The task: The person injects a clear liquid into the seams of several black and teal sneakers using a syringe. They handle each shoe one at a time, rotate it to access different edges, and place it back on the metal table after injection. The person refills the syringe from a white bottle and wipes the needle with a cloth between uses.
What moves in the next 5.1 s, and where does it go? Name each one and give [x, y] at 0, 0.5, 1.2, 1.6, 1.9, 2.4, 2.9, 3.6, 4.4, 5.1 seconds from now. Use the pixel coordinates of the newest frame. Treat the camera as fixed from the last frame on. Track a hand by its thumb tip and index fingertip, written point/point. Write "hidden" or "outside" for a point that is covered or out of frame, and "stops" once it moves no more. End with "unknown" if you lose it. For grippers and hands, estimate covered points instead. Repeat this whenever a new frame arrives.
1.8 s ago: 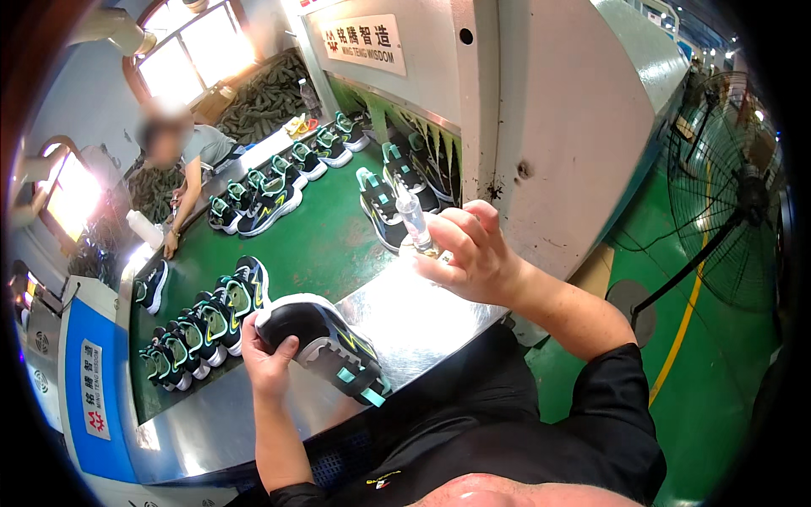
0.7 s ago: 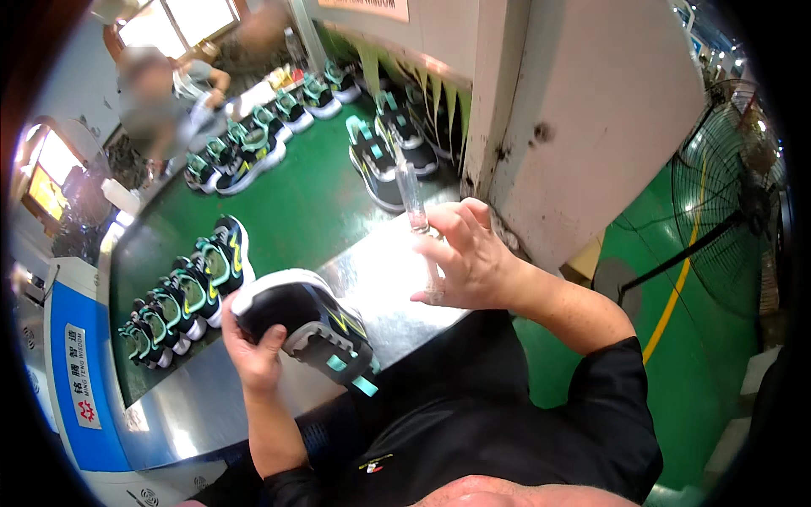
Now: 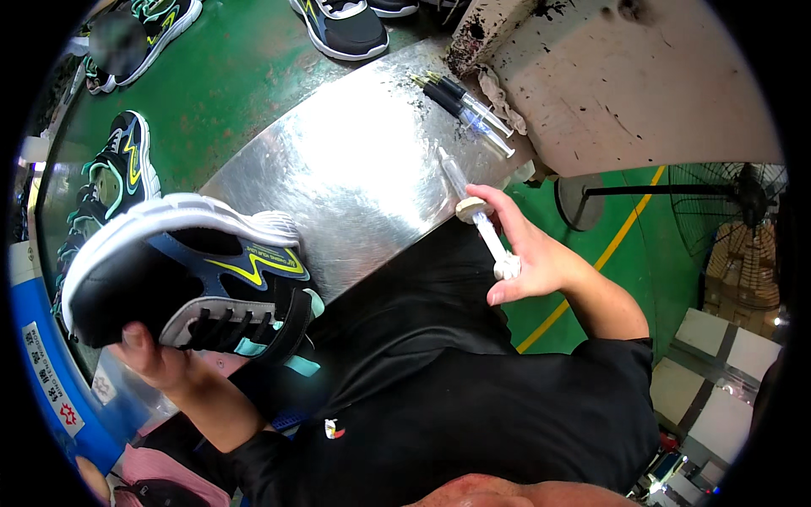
clear syringe with padded plunger: [471, 209] [411, 218] [187, 342] [189, 331] [244, 301] [294, 270] [297, 262] [334, 280] [397, 312] [372, 301]
black and teal sneaker: [196, 281] [206, 285] [199, 310] [195, 308] [197, 308] [199, 295] [213, 283] [220, 278] [234, 286] [237, 321]
left hand: [120, 306]/[107, 258] [148, 273]/[164, 210] [191, 328]/[164, 240] [186, 325]/[162, 240] [171, 317]/[159, 232] [149, 296]/[175, 219] [145, 278]/[165, 217] [132, 262]/[154, 211] [132, 249]/[155, 218] [160, 348]/[175, 322]
right hand: [487, 308]/[470, 194] [653, 347]/[400, 158] unknown

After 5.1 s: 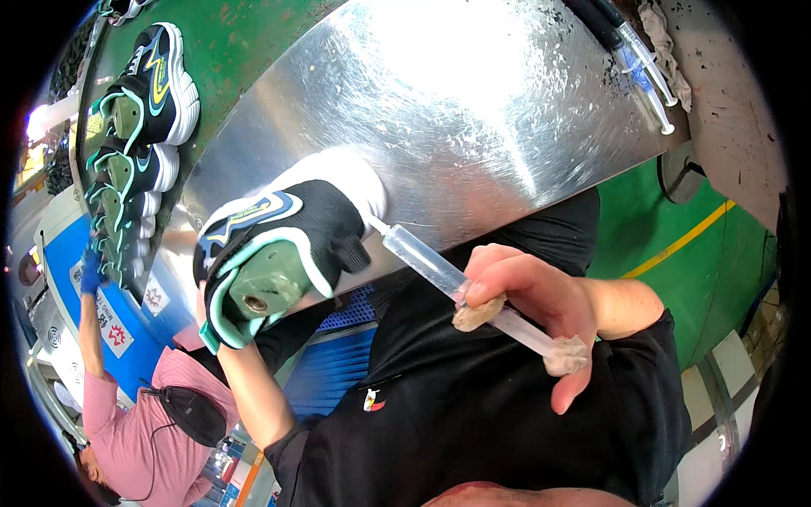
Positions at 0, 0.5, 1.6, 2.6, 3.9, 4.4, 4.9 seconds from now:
clear syringe with padded plunger: [466, 292] [443, 298] [431, 375] [574, 456] [584, 194] [541, 120] [586, 155]
black and teal sneaker: [289, 247] [307, 257] [296, 275] [368, 254] [269, 277] outside outside
left hand: [199, 285]/[216, 252] [292, 350]/[292, 303] [350, 378]/[386, 304] [448, 312]/[475, 255] [318, 375]/[328, 290] [280, 41]/[285, 32] [152, 98]/[117, 100]
right hand: [566, 417]/[473, 291] [516, 426]/[444, 296] [511, 492]/[424, 376] outside/[565, 493] [512, 321]/[592, 212] [481, 247]/[530, 135] [550, 326]/[605, 125]

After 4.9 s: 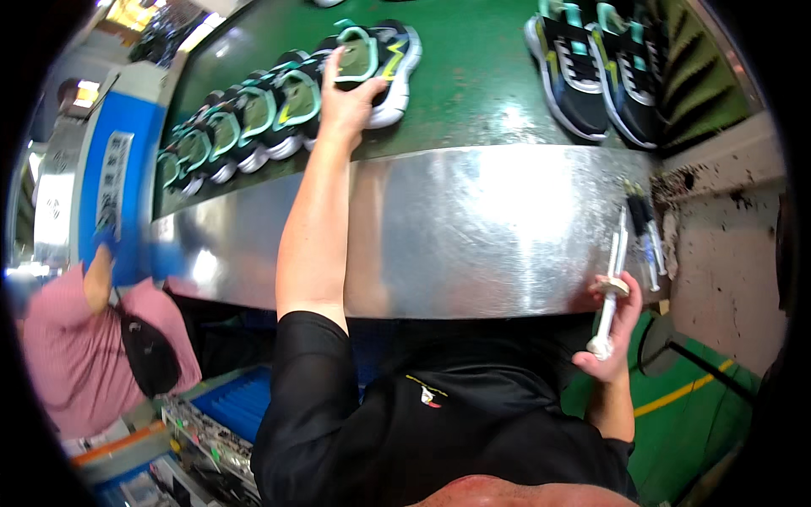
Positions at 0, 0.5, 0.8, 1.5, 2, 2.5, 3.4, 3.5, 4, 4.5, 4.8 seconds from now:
clear syringe with padded plunger: [613, 279] [607, 300] [594, 320] [523, 335] [522, 319] [538, 303] [535, 311] [534, 315] [526, 341] [528, 363] [527, 353]
black and teal sneaker: [376, 71] [417, 213] [420, 214] [409, 270] [411, 273] [403, 260] [399, 243] [401, 242] [395, 245] [388, 251] [370, 264]
left hand: [381, 85]/[346, 54] [376, 260]/[357, 193] [413, 133]/[402, 138] [373, 261]/[384, 167] [371, 280]/[385, 176] [362, 240]/[377, 153] [328, 194]/[378, 158] [323, 189]/[373, 159] [319, 164]/[363, 147] [316, 157]/[361, 150] [294, 191]/[329, 186]
right hand: [571, 364]/[625, 270] [586, 392]/[616, 286] [575, 401]/[607, 300] [692, 486]/[537, 287] unknown

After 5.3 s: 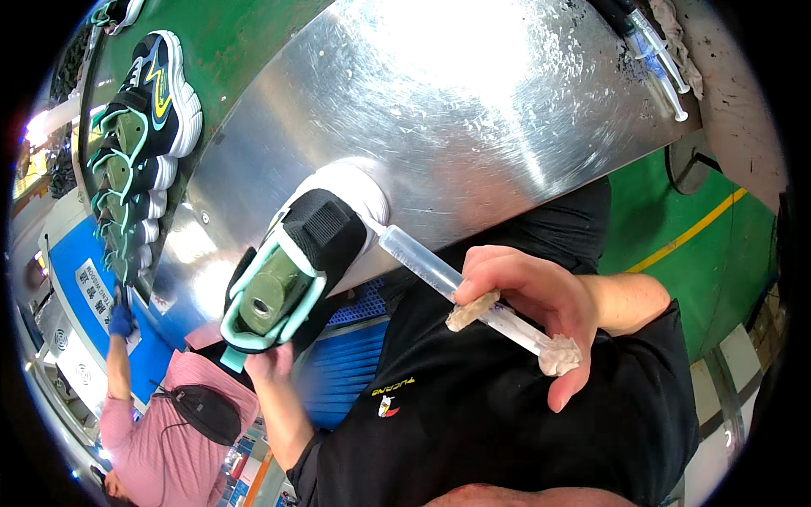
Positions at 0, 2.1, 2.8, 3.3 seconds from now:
clear syringe with padded plunger: [463, 294] [549, 470] [541, 421] [597, 370]
black and teal sneaker: [304, 260] [352, 272] [352, 240] [324, 251]
left hand: [247, 327]/[247, 297] [424, 350]/[451, 304] [439, 286]/[491, 221] [389, 347]/[432, 260]
right hand: [562, 415]/[458, 288] outside/[537, 496] [501, 485]/[521, 452] [521, 435]/[562, 429]

